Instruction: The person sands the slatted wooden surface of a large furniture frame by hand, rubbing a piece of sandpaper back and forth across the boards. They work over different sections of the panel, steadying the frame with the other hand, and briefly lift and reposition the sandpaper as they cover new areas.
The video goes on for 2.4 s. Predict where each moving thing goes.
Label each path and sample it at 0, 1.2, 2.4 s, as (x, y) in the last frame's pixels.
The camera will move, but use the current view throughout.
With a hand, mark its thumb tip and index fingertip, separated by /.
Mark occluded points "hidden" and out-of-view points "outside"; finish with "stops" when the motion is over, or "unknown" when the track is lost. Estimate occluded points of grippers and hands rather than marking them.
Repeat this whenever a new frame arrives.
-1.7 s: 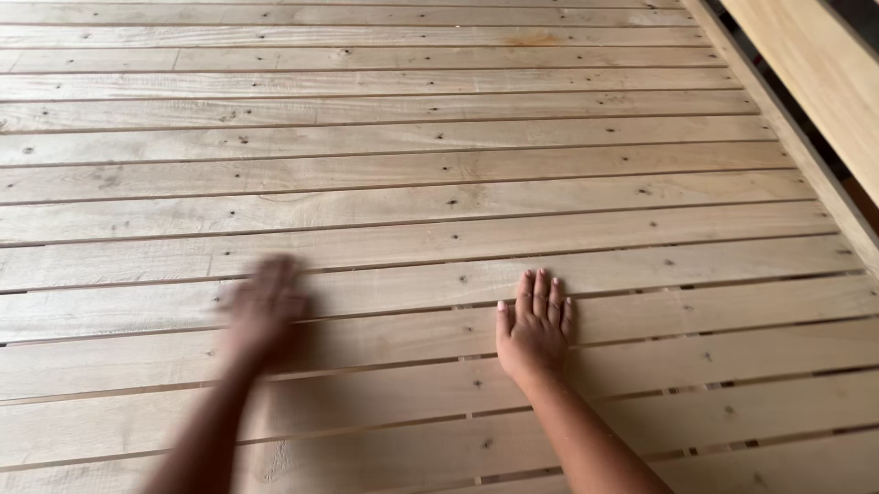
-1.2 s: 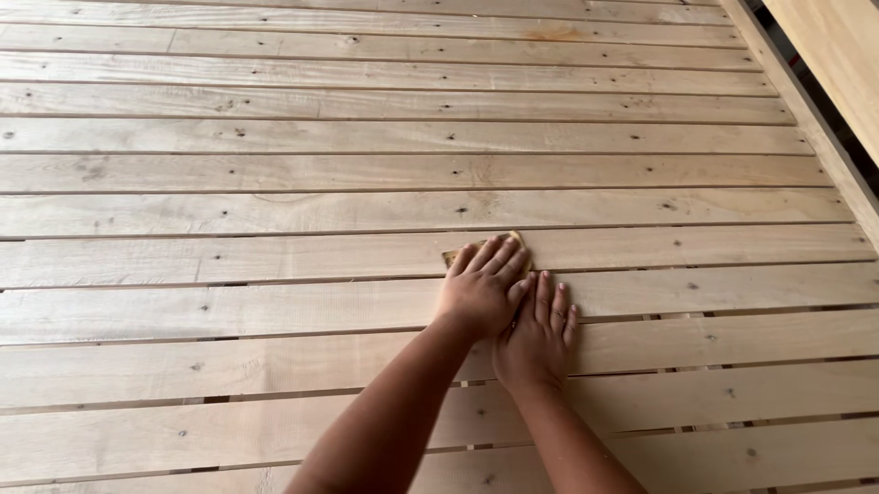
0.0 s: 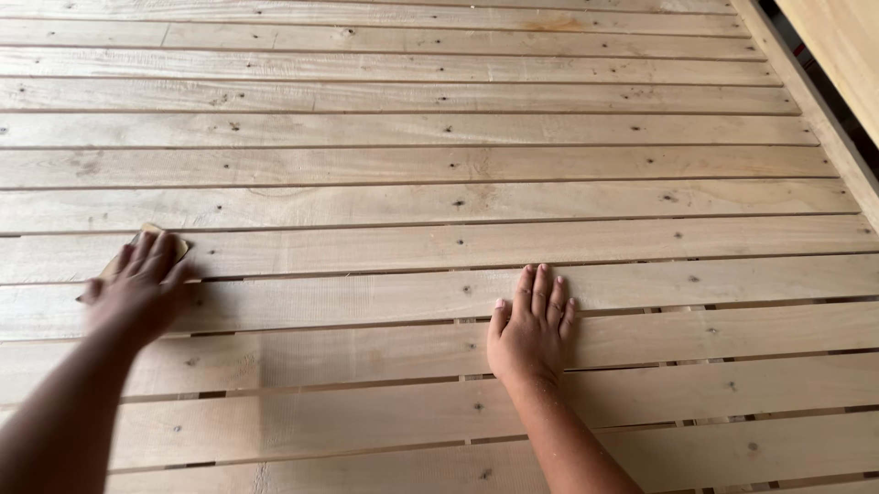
yellow-brown piece of sandpaper: (141, 257) (474, 290) (257, 275)
left hand: (197, 258)/(180, 221) (440, 275)/(447, 242) (131, 319)/(100, 290)
right hand: (503, 303)/(534, 266) (505, 312)/(532, 275) (235, 297)/(253, 245)

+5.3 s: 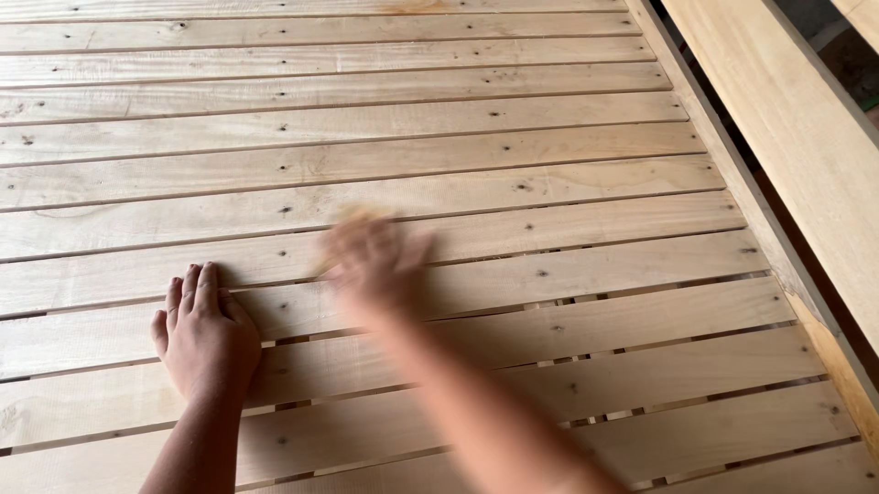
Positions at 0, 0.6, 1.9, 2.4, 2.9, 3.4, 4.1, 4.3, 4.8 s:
yellow-brown piece of sandpaper: (357, 233) (595, 263) (697, 223) (627, 260) (603, 290) (556, 323) (401, 309) (311, 356) (312, 364)
left hand: (223, 294)/(206, 265) (213, 298)/(193, 271) (467, 265)/(446, 236) (468, 266)/(446, 236) (466, 267)/(446, 236) (447, 297)/(438, 262) (208, 418)/(174, 385) (198, 422)/(167, 390) (196, 437)/(158, 403)
right hand: (381, 229)/(360, 204) (533, 268)/(558, 227) (659, 252)/(668, 223) (620, 289)/(611, 258) (603, 326)/(595, 286) (563, 353)/(555, 312) (374, 340)/(363, 295) (311, 401)/(300, 353) (289, 415)/(286, 363)

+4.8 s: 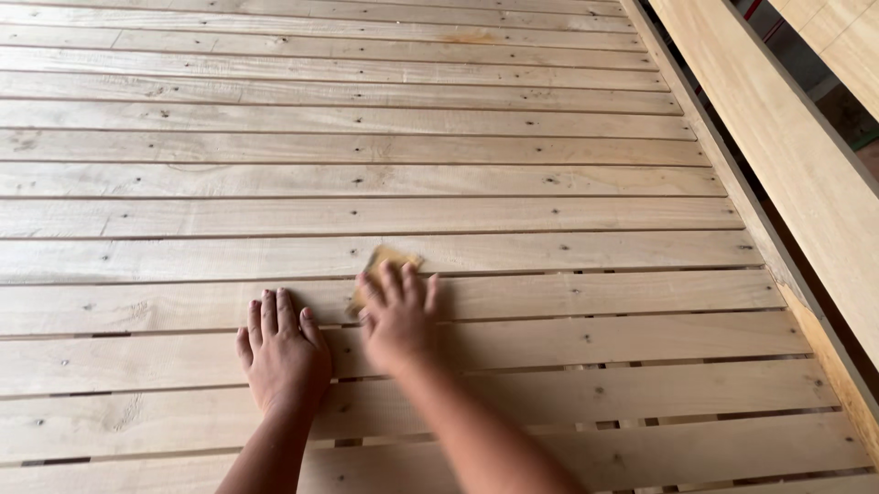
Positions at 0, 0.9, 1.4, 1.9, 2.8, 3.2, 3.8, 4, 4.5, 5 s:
yellow-brown piece of sandpaper: (387, 276) (452, 253) (370, 282) (396, 280) (467, 304) (767, 299) (679, 326) (662, 305) (333, 339) (610, 332)
left hand: (305, 312)/(277, 288) (308, 310)/(276, 286) (306, 311)/(277, 287) (304, 309)/(279, 287) (321, 300)/(306, 292) (410, 315)/(377, 289) (328, 401)/(305, 362) (322, 404)/(299, 366) (309, 405)/(281, 376) (396, 391)/(356, 353)
right hand: (368, 309)/(368, 274) (406, 279)/(430, 247) (346, 311)/(355, 269) (386, 308)/(382, 282) (453, 337)/(452, 308) (728, 307)/(740, 279) (644, 350)/(650, 312) (624, 330)/(638, 294) (319, 393)/(304, 353) (591, 364)/(585, 329)

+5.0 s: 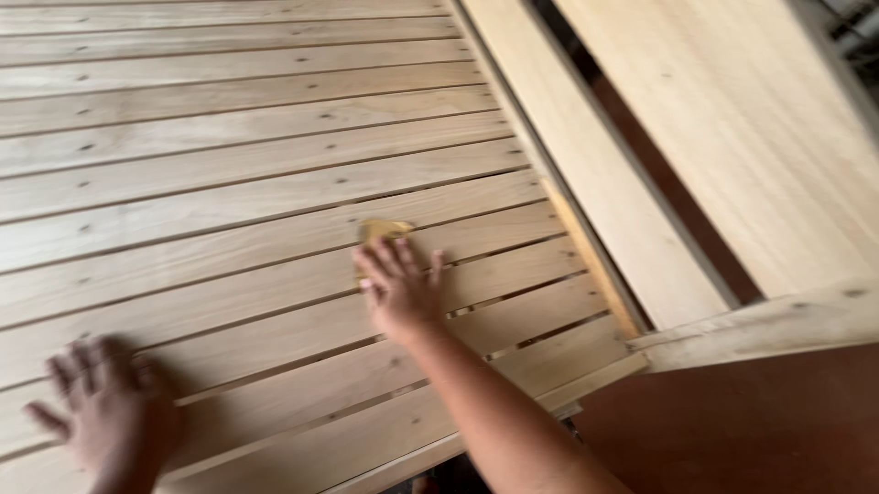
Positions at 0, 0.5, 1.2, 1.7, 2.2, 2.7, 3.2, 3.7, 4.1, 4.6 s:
yellow-brown piece of sandpaper: (382, 244) (422, 249) (429, 283) (376, 318) (455, 291) (372, 320) (537, 286) (314, 327) (73, 386) (261, 334)
left hand: (142, 351)/(86, 325) (303, 291)/(283, 258) (300, 291)/(285, 258) (298, 290)/(285, 258) (298, 295)/(288, 257) (372, 370)/(384, 322) (547, 335)/(551, 298) (313, 371)/(320, 323) (96, 426)/(70, 367) (266, 383)/(268, 330)
right hand: (366, 278)/(360, 247) (409, 289)/(399, 261) (423, 331)/(416, 295) (372, 371)/(360, 335) (437, 337)/(435, 296) (546, 312)/(544, 300) (574, 312)/(570, 291) (394, 329)/(406, 296) (382, 374)/(398, 323) (488, 355)/(503, 327)

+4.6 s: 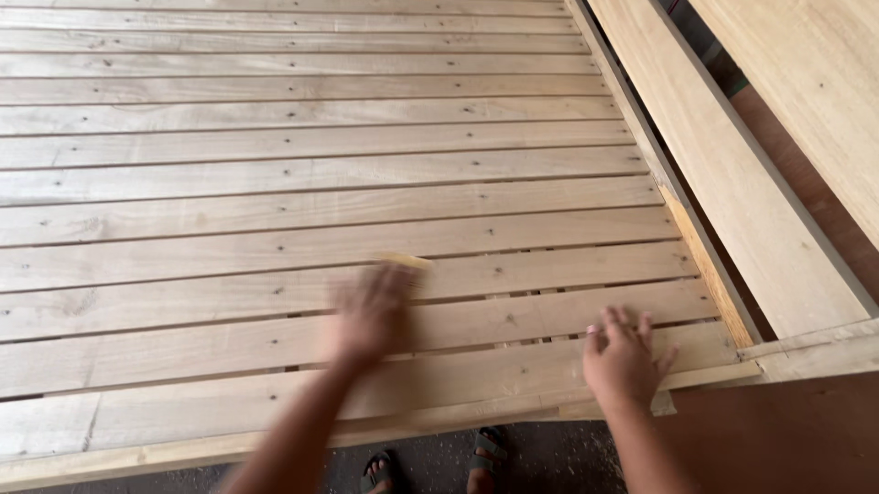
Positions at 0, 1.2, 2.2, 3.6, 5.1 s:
yellow-brown piece of sandpaper: (397, 274) (297, 384) (682, 345) (613, 364) (657, 307)
left hand: (395, 315)/(402, 273) (256, 413)/(289, 364) (702, 378)/(707, 368) (603, 420)/(626, 379) (671, 362)/(683, 327)
right hand: (594, 329)/(608, 309) (597, 327)/(618, 309) (756, 391)/(743, 366) (656, 442)/(656, 432) (677, 388)/(701, 372)

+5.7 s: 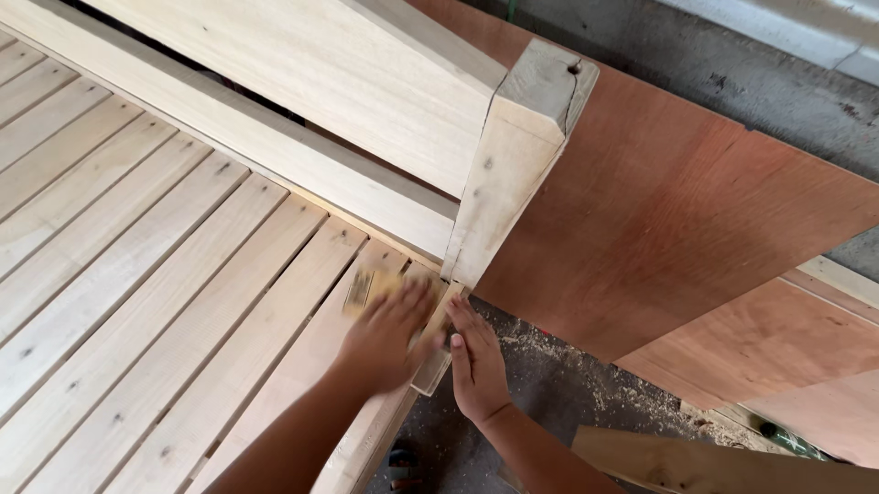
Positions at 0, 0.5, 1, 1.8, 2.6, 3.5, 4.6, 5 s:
yellow-brown piece of sandpaper: (385, 292) (366, 323) (365, 317) outside outside outside (148, 349) outside
left hand: (441, 339)/(427, 291) (429, 368)/(421, 316) (421, 359)/(421, 321) outside outside outside (212, 359)/(190, 324) outside
right hand: (458, 336)/(448, 304) (460, 335)/(449, 301) (449, 338)/(445, 302) outside/(221, 449) (156, 474)/(150, 415) (224, 353)/(225, 321) (228, 361)/(232, 319) (179, 385)/(201, 328)

